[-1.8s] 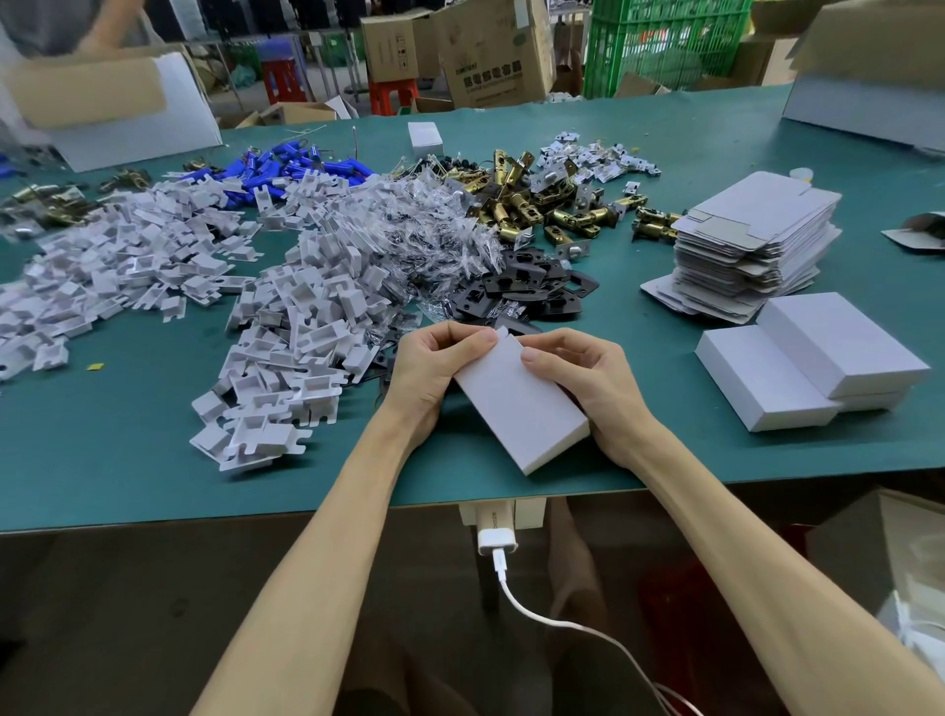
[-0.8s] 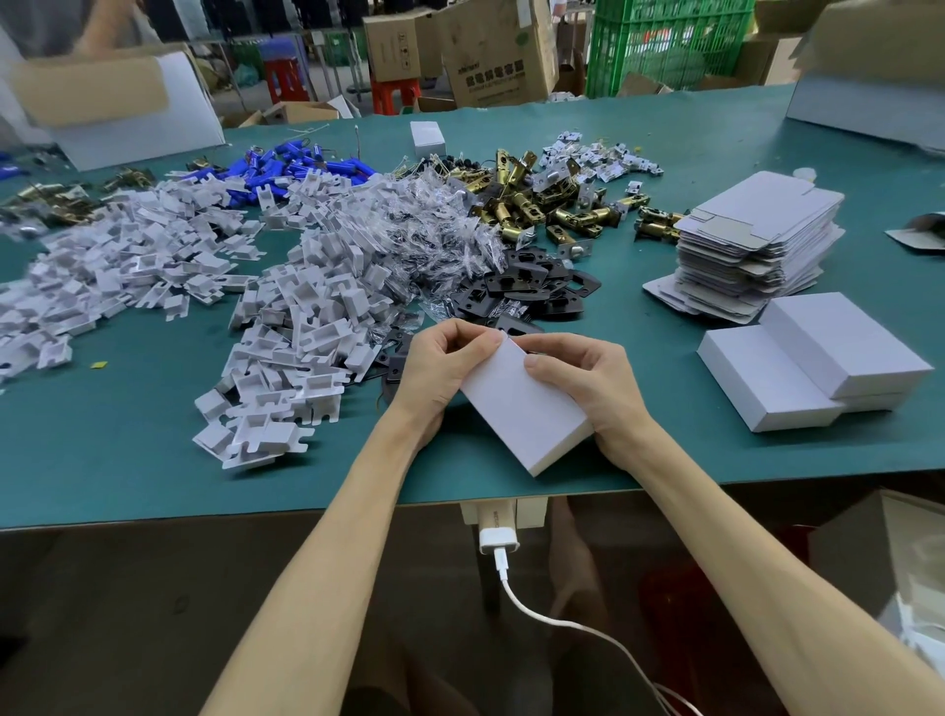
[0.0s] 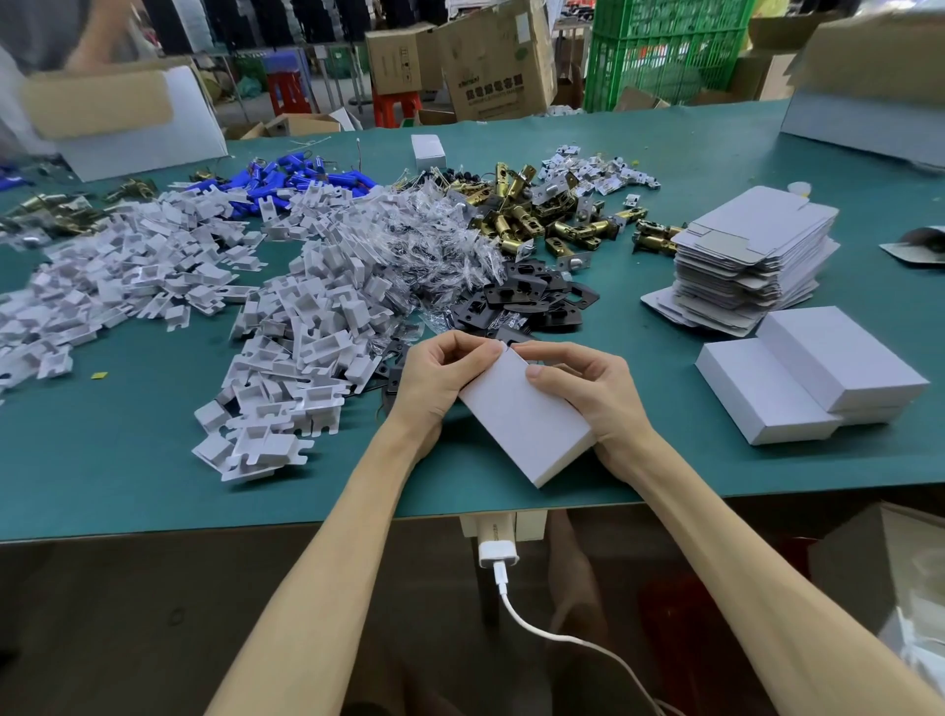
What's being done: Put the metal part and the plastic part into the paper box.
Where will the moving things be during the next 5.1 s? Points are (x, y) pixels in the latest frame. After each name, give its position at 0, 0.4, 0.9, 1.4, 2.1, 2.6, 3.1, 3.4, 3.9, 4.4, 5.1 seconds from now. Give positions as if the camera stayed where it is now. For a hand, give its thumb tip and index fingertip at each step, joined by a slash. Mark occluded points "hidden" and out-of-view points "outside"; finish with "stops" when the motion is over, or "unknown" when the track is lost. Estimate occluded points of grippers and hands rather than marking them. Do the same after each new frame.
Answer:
white paper box: (527, 416) (531, 410) (498, 380) (514, 357) (521, 363) (520, 362) (524, 366) (519, 364) (525, 367) (526, 365) (532, 357)
left hand: (495, 348)/(496, 353) (498, 341)/(500, 347) (454, 323)/(456, 330) (457, 327)/(456, 339) (470, 329)/(454, 353) (468, 328)/(456, 354) (470, 327)/(458, 357) (463, 330)/(455, 354) (470, 331)/(460, 353) (473, 334)/(468, 352) (471, 334)/(475, 350)
right hand: (529, 372)/(521, 356) (533, 363)/(532, 354) (527, 367)/(515, 344) (568, 333)/(555, 320) (561, 338)/(541, 336) (561, 339)/(549, 330) (567, 338)/(552, 336) (508, 386)/(556, 313) (512, 406)/(536, 333) (512, 405)/(536, 331) (516, 398)/(544, 327)

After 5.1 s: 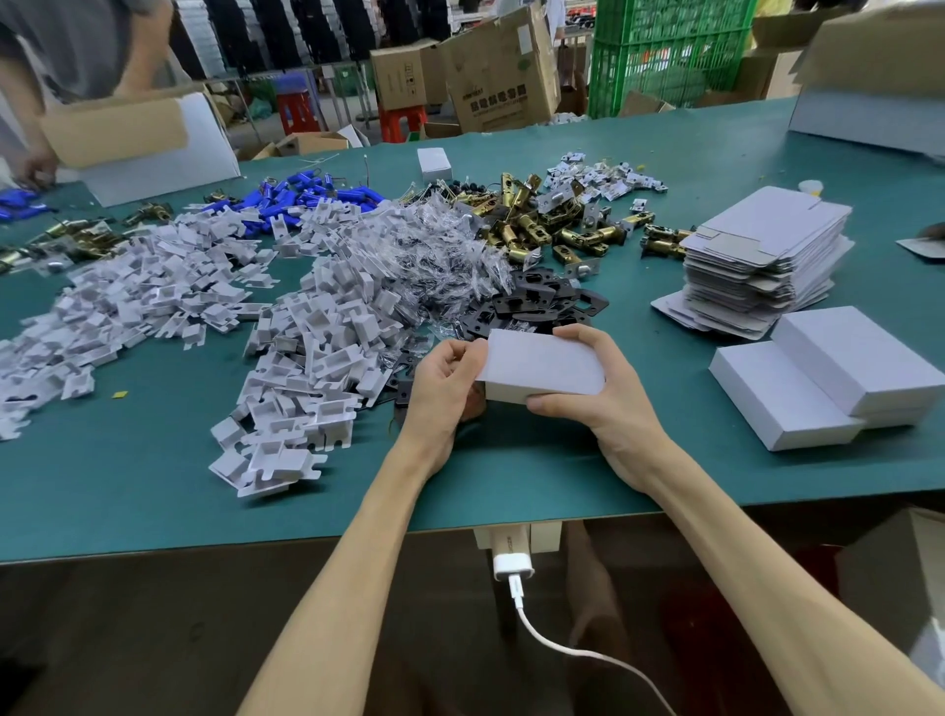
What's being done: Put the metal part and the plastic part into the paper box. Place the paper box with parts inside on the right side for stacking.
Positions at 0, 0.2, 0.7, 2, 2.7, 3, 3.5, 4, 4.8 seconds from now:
white paper box: (542, 366) (537, 371) (533, 371) (593, 384) (781, 356) (784, 358) (795, 372) stops
white paper box with flaps: (769, 223) (769, 223) (769, 223) (769, 223) (769, 223) (769, 223) (767, 221) (581, 275) (463, 329)
left hand: (480, 345)/(485, 361) (483, 345)/(483, 372) (490, 345)/(479, 375) (508, 370)/(522, 380) (502, 368)/(517, 377) (503, 367)/(518, 377) (507, 369)/(521, 377) (487, 334)/(528, 359) (467, 323)/(492, 336)
right hand: (527, 409)/(553, 336) (525, 412)/(551, 338) (519, 408)/(549, 335) (567, 400)/(595, 337) (740, 358)/(757, 309) (734, 358)/(764, 305) (737, 289)/(742, 264) (643, 296)/(603, 278) (501, 410)/(516, 347)

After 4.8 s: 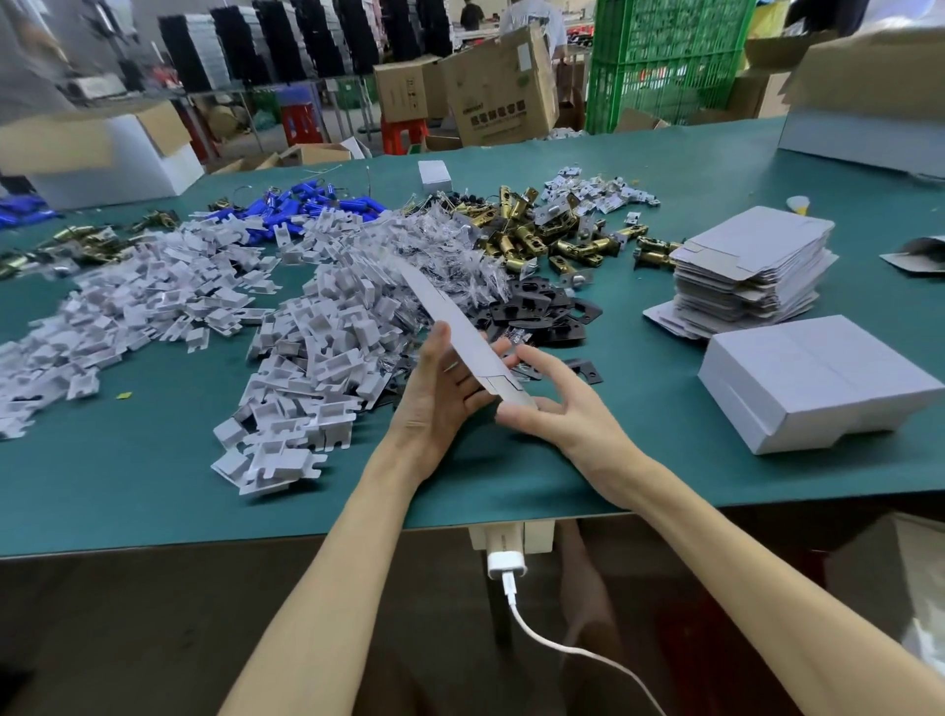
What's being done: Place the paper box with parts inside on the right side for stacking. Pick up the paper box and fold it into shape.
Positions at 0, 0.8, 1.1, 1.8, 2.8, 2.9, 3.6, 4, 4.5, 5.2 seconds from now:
white paper box with flaps: (461, 334) (480, 340) (471, 335) (493, 357) (526, 378) (524, 382) (521, 402) (524, 411) (535, 427) (548, 435)
left hand: (464, 328)/(488, 342) (509, 361)/(526, 342) (498, 350)/(524, 336) (483, 353)/(499, 354) (508, 373)/(521, 376) (508, 371)/(519, 378) (499, 360)/(505, 343) (504, 363)/(515, 367) (490, 357)/(506, 388) (512, 367)/(522, 357)
right hand: (496, 412)/(512, 352) (516, 404)/(508, 374) (518, 399)/(508, 376) (544, 362)/(521, 350) (551, 356)/(531, 383) (557, 352)/(532, 376) (541, 363)/(543, 331) (546, 370)/(534, 355) (545, 373)/(532, 365) (546, 368)/(532, 367)

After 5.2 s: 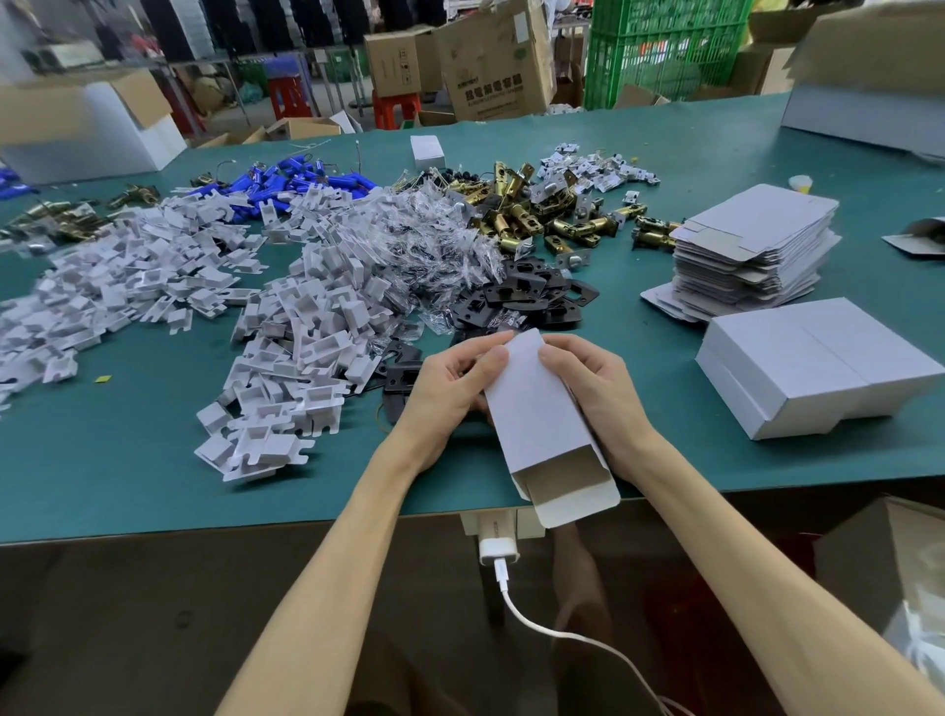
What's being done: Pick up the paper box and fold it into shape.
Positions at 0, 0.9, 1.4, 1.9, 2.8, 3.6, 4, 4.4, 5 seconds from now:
white paper box with flaps: (542, 421) (542, 334) (560, 331) (554, 333) (548, 335) (548, 334) (534, 333) (514, 324) (497, 319)
left hand: (506, 350)/(516, 339) (500, 360)/(492, 326) (490, 345)/(497, 329) (480, 342)/(486, 323) (469, 343)/(490, 327) (481, 354)/(491, 323) (469, 348)/(485, 326) (438, 335)/(445, 338) (427, 336)/(449, 329)
right hand: (541, 351)/(527, 350) (587, 311)/(543, 326) (555, 332)/(547, 328) (567, 331)/(572, 320) (556, 346)/(557, 332) (547, 348)/(555, 329) (533, 353)/(535, 331) (527, 363)/(520, 352) (525, 363)/(569, 289)

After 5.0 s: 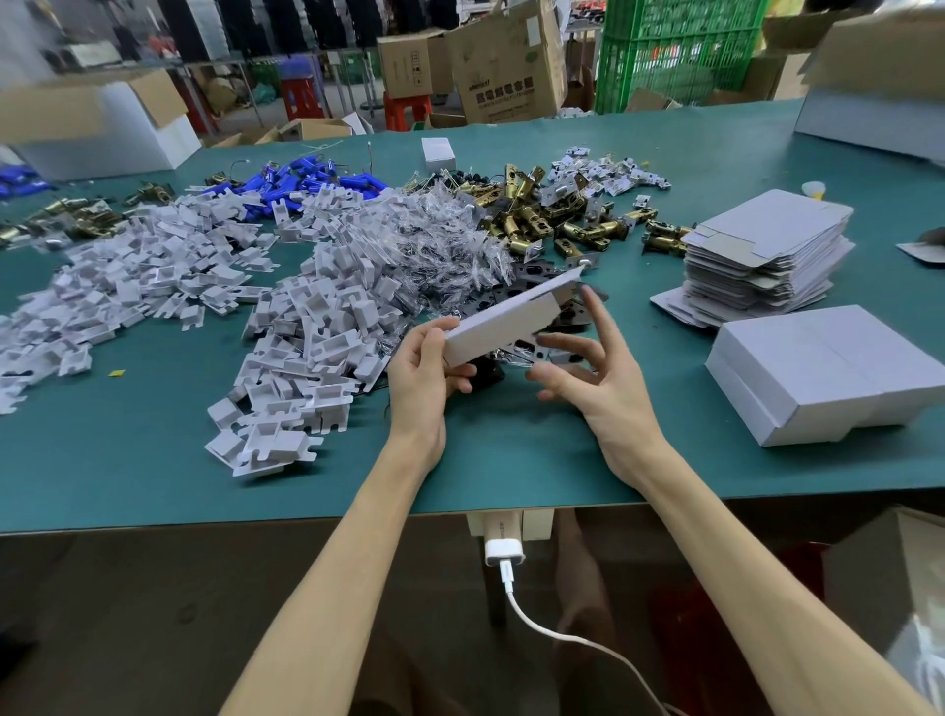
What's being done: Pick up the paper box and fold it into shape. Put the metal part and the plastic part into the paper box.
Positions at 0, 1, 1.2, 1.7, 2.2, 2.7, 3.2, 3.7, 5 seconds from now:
white paper box with flaps: (506, 320) (521, 347) (524, 346) (490, 331) (491, 328) (497, 332) (501, 317) (501, 318) (526, 334)
brass metal latch: hidden (569, 249) (569, 249) (569, 249) (569, 249) (563, 246) (600, 279) (615, 331) (581, 267)
left hand: (436, 336)/(458, 329) (510, 354)/(513, 337) (512, 357)/(512, 335) (471, 326)/(486, 337) (482, 332)/(481, 335) (488, 333)/(484, 340) (496, 337)/(492, 332) (495, 340)/(493, 335) (519, 363)/(504, 344)
right hand: (534, 365)/(579, 292) (531, 365)/(533, 337) (546, 353)/(538, 338) (562, 336)/(550, 340) (543, 279)/(553, 275) (549, 261)/(570, 265) (594, 295)/(623, 277) (586, 312)/(608, 320) (576, 263)/(589, 259)

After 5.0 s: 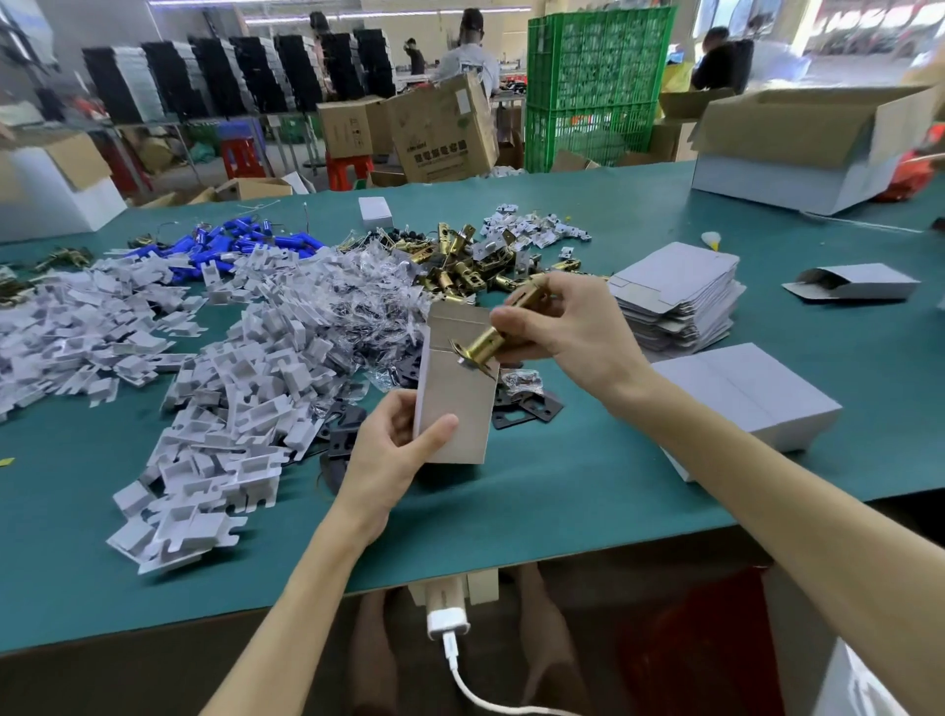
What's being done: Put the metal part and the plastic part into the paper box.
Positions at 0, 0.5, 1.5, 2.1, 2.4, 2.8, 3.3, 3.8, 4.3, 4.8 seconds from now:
white paper box with flaps: (458, 390) (457, 402) (461, 432) (462, 379) (477, 391) (467, 379) (467, 382) (457, 379) (411, 410) (425, 421)
brass metal latch: (499, 326) (449, 339) hidden hidden hidden hidden hidden hidden hidden hidden
white plastic part: hidden hidden hidden hidden hidden hidden (288, 427) (288, 432) (343, 326) (415, 342)
left hand: (452, 419)/(438, 400) (465, 430)/(447, 395) (460, 425)/(450, 402) (431, 445)/(431, 435) (429, 454)/(436, 439) (437, 441)/(437, 424) (437, 440)/(435, 429) (443, 429)/(438, 416) (384, 375)/(409, 388) (394, 381)/(427, 400)
right hand: (495, 322)/(509, 316) (424, 345)/(452, 341) (422, 339)/(413, 339) (306, 383)/(300, 355) (308, 375)/(293, 347) (300, 361)/(292, 358) (285, 437)/(284, 419) (296, 437)/(289, 417) (350, 345)/(334, 313) (409, 334)/(401, 321)

